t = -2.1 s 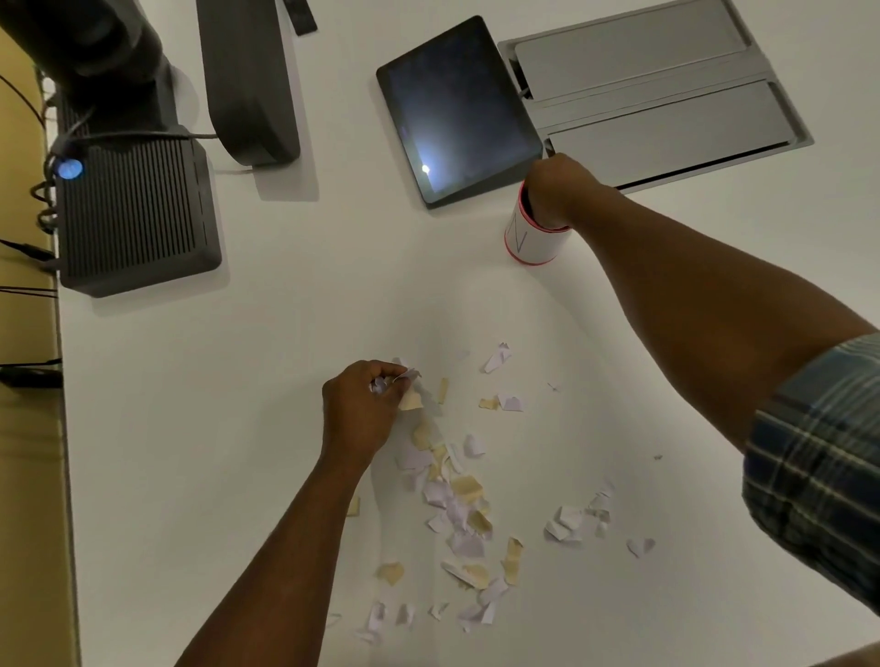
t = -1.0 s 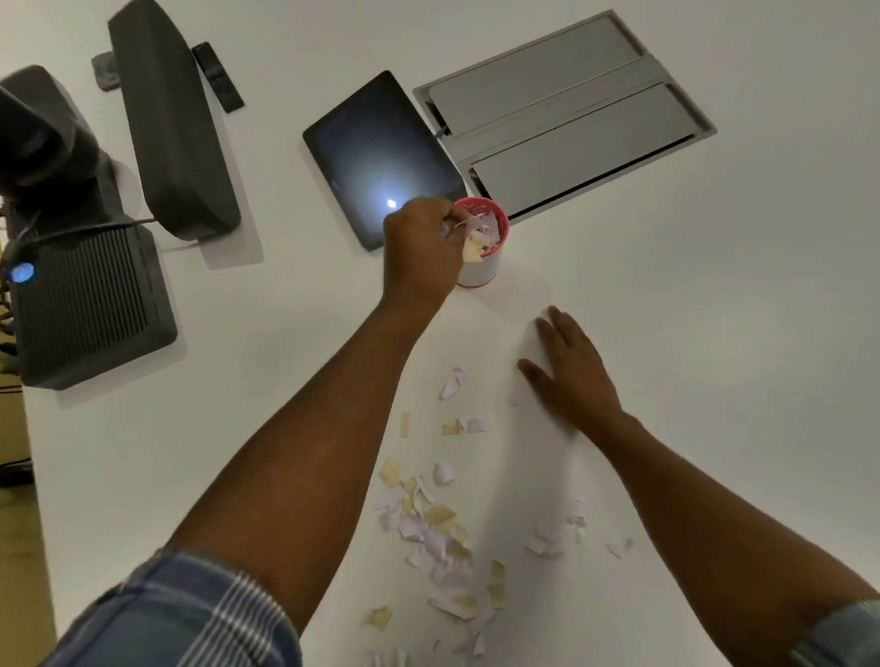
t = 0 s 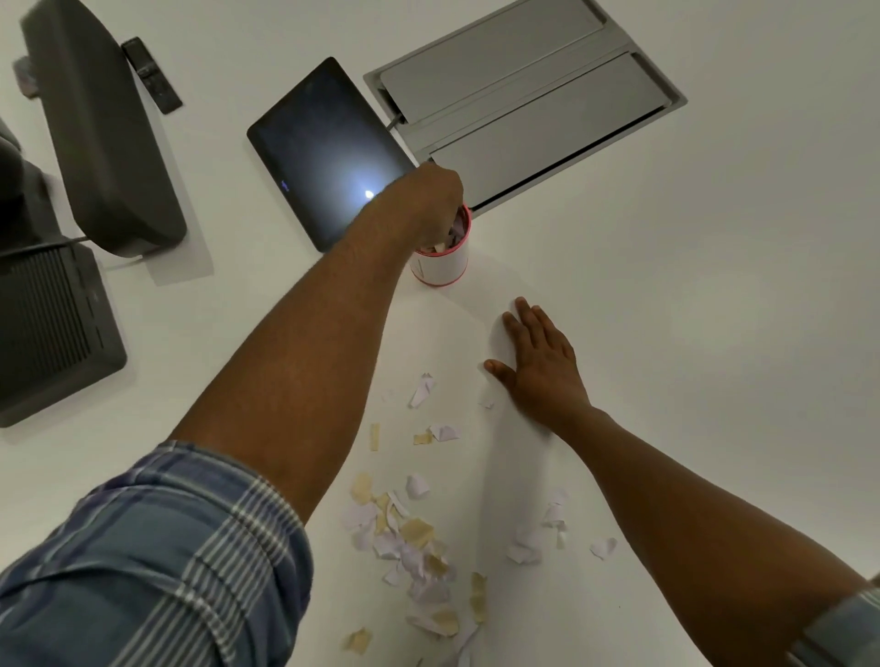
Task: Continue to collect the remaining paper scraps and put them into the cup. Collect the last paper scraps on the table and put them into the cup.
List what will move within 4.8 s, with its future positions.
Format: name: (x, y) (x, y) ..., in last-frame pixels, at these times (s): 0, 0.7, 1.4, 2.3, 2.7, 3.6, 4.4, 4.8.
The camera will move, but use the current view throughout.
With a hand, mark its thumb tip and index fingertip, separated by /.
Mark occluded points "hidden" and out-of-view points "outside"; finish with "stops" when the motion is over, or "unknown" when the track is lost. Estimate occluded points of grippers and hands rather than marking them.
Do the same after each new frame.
bunch of white paper scraps: (524, 550) (524, 550) (524, 550) (504, 552) (511, 545) (434, 597) (489, 456) (434, 220)
bunch of lilac-white paper scraps: (399, 550) (399, 550) (399, 550) (399, 550) (399, 550) (401, 566) (391, 513) (374, 445)
left hand: (442, 225)/(444, 204) (441, 220)/(441, 204) (302, 535)/(281, 495) outside/(316, 622) outside/(331, 633) (418, 626)/(396, 562) (395, 529)/(388, 525) (379, 450)/(371, 449)
right hand: (489, 358)/(510, 310) (489, 358)/(509, 311) (539, 429)/(550, 385) (512, 567)/(525, 498) (501, 592)/(525, 511) (459, 615)/(441, 591) (484, 443)/(477, 438) (436, 206)/(436, 204)

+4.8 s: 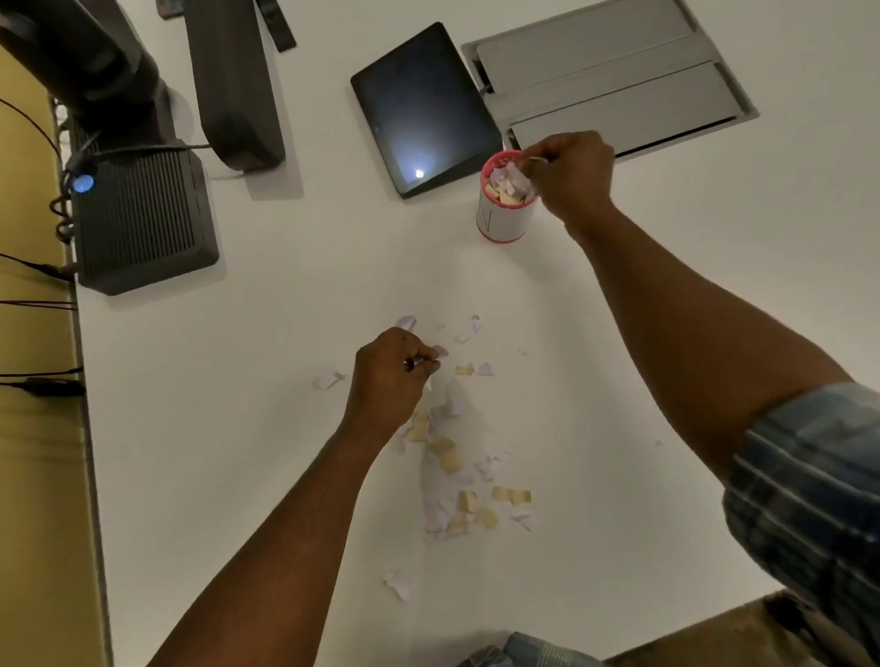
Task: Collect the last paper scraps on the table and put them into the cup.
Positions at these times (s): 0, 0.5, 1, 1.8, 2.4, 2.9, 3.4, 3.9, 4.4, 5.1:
bunch of lilac-white paper scraps: (428, 359) (420, 374) (427, 365) (519, 181) hidden hidden hidden hidden hidden hidden
narrow yellow paper strip: (422, 360) (422, 360) (422, 360) (422, 360) (422, 360) (422, 360) (422, 360) (424, 382) (426, 405) (432, 411)
left hand: (433, 362)/(429, 357) (422, 376)/(420, 374) (432, 368)/(433, 359) (527, 168)/(518, 155) (531, 176)/(525, 169) (468, 208)/(465, 191) (339, 376)/(316, 354) (411, 340)/(407, 304) (433, 422)/(415, 391) (414, 459)/(421, 460)
right hand: (523, 159)/(521, 159) (508, 168)/(523, 153) (504, 177)/(518, 158) (532, 328)/(549, 299) (534, 326)/(549, 298) (536, 326)/(550, 297) (483, 340)/(505, 301) (427, 366)/(431, 333) (451, 444)/(451, 422) (467, 492)/(460, 484)

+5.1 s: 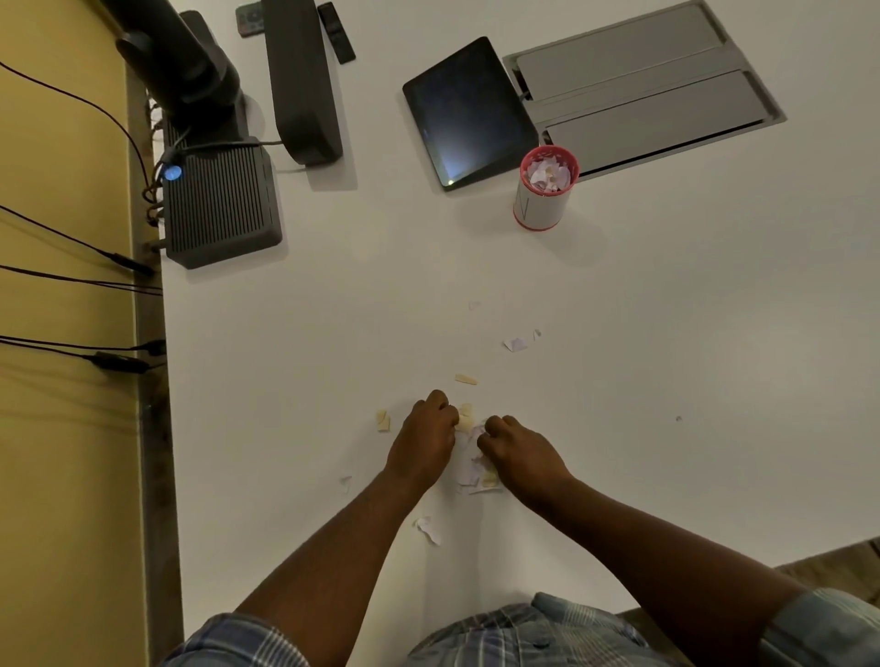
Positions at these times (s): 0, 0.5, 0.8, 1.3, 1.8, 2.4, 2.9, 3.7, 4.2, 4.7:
bunch of white and yellow paper scraps: (478, 440) (508, 406) (505, 413) (493, 449) (505, 403) (549, 167) hidden hidden hidden hidden
small bunch of yellow paper scraps: (462, 418) (459, 417) (463, 419) (457, 413) (452, 406) (425, 321) (425, 329) (434, 314) (454, 270) (543, 168)
left hand: (448, 420)/(454, 422) (448, 419)/(452, 417) (463, 434)/(458, 401) (466, 453)/(468, 422) (449, 411)/(454, 401) (428, 326)/(426, 320) (426, 332)/(425, 326) (435, 319)/(434, 310) (454, 275)/(455, 267) (542, 165)/(541, 153)
right hand: (495, 452)/(489, 446) (530, 405)/(519, 401) (537, 426)/(516, 396) (503, 452)/(494, 431) (514, 394)/(509, 400) (549, 161)/(559, 157) (548, 183)/(552, 167) (533, 162)/(541, 149) (582, 129)/(574, 131) (560, 307)/(586, 271)

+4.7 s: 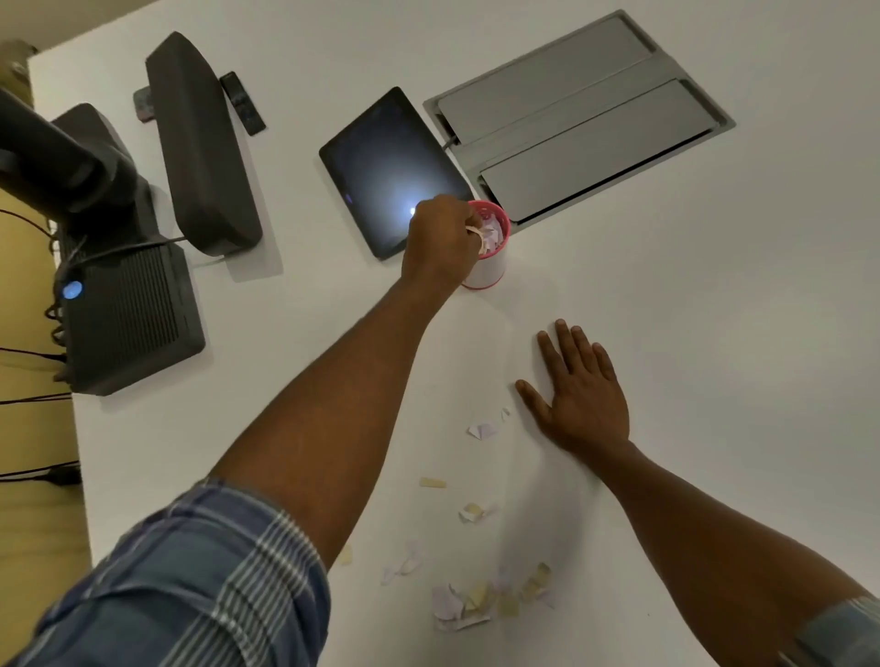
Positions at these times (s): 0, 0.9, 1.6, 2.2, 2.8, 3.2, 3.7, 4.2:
small bunch of yellow paper scraps: (476, 232) (495, 232) hidden hidden hidden hidden hidden hidden
bunch of mostly yellow paper scraps: (500, 597) (500, 597) (500, 597) (500, 597) (500, 597) (500, 597) (480, 590) (461, 609)
small bunch of white paper scraps: hidden hidden hidden hidden hidden hidden (416, 646) (435, 612)
left hand: (473, 231)/(471, 216) (491, 228)/(484, 204) (316, 421)/(330, 396) (344, 614)/(289, 578) (418, 621)/(389, 560) outside/(391, 611) (425, 660)/(417, 631) (458, 632)/(422, 578)
right hand: (526, 380)/(548, 332) (529, 377)/(548, 332) (527, 371)/(539, 338) (432, 442)/(420, 402) (517, 452)/(517, 411) (475, 542)/(472, 506) (498, 605)/(497, 542) (468, 629)/(456, 574)

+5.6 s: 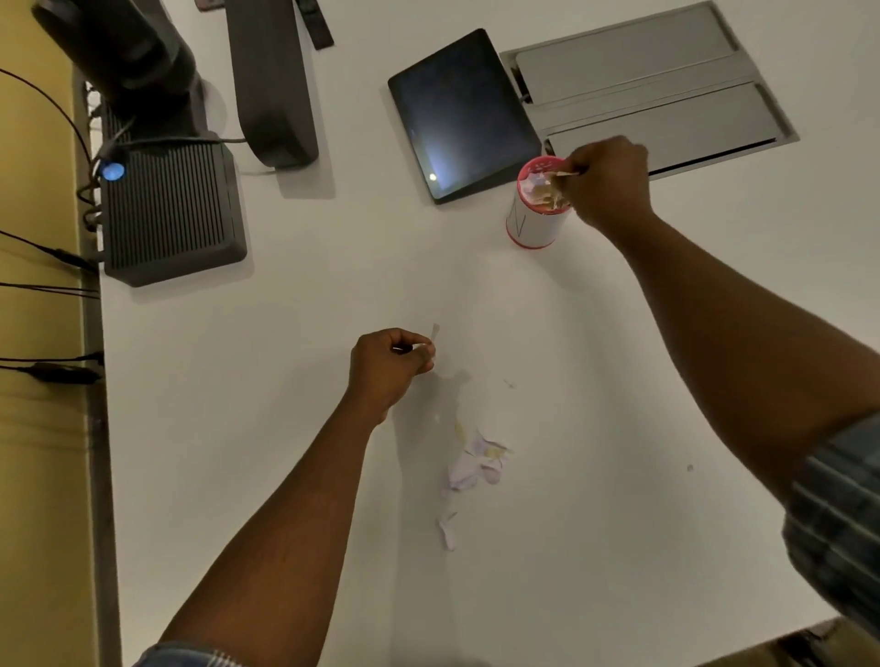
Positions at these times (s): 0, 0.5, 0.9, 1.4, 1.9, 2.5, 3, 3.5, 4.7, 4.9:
small bunch of white paper scraps: (426, 341) (428, 353) (442, 336) (487, 274) hidden hidden hidden hidden hidden hidden
left hand: (430, 351)/(428, 347) (429, 360)/(430, 359) (444, 344)/(445, 340) (482, 289)/(488, 285) (552, 187)/(548, 159) (557, 184)/(559, 156) (479, 345)/(480, 331) (444, 496)/(442, 467) (465, 493)/(466, 492) (453, 489)/(457, 486)
right hand: (554, 174)/(564, 178) (548, 194)/(552, 180) (542, 186)/(553, 169) (591, 245)/(581, 232) (534, 349)/(571, 305) (535, 348)/(570, 305) (568, 396)/(571, 364) (669, 484)/(701, 457) (502, 469)/(494, 461) (500, 444)/(501, 446)

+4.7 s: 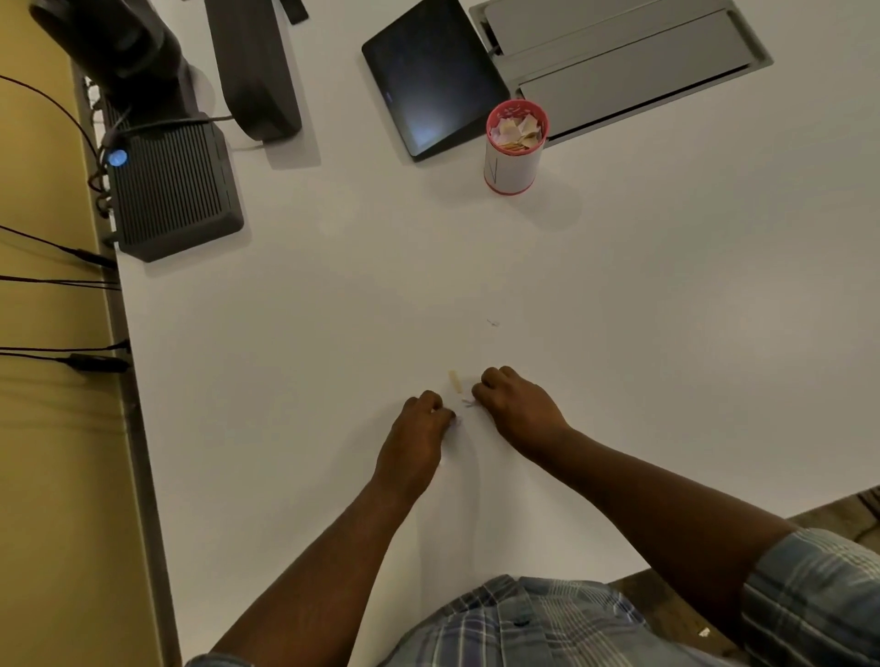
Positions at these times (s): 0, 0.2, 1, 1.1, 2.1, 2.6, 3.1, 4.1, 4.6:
bunch of lilac-white paper scraps: (472, 400) (479, 382) (517, 113) (507, 123) (504, 134) hidden hidden hidden hidden
lilac-white paper scraps: (451, 413) (451, 415) (428, 292) (431, 293) (433, 265) (484, 157) hidden hidden hidden
elongated white paper scrap: (439, 454) (439, 454) (439, 454) (439, 454) (439, 454) (439, 454) (439, 454) (439, 454) (427, 441)
left hand: (453, 420)/(456, 420) (444, 419)/(448, 416) (434, 286)/(426, 292) (436, 286)/(427, 291) (440, 261)/(433, 266) (488, 162)/(485, 156) (536, 121)/(518, 96) (460, 383)/(470, 367) (436, 464)/(439, 438)
right hand: (487, 396)/(480, 392) (484, 375)/(486, 378) (525, 104)/(530, 105) (508, 120)/(525, 110) (504, 116)/(509, 104) (559, 191)/(548, 179) (507, 272)/(540, 227) (507, 358)/(491, 338) (535, 416)/(523, 404)

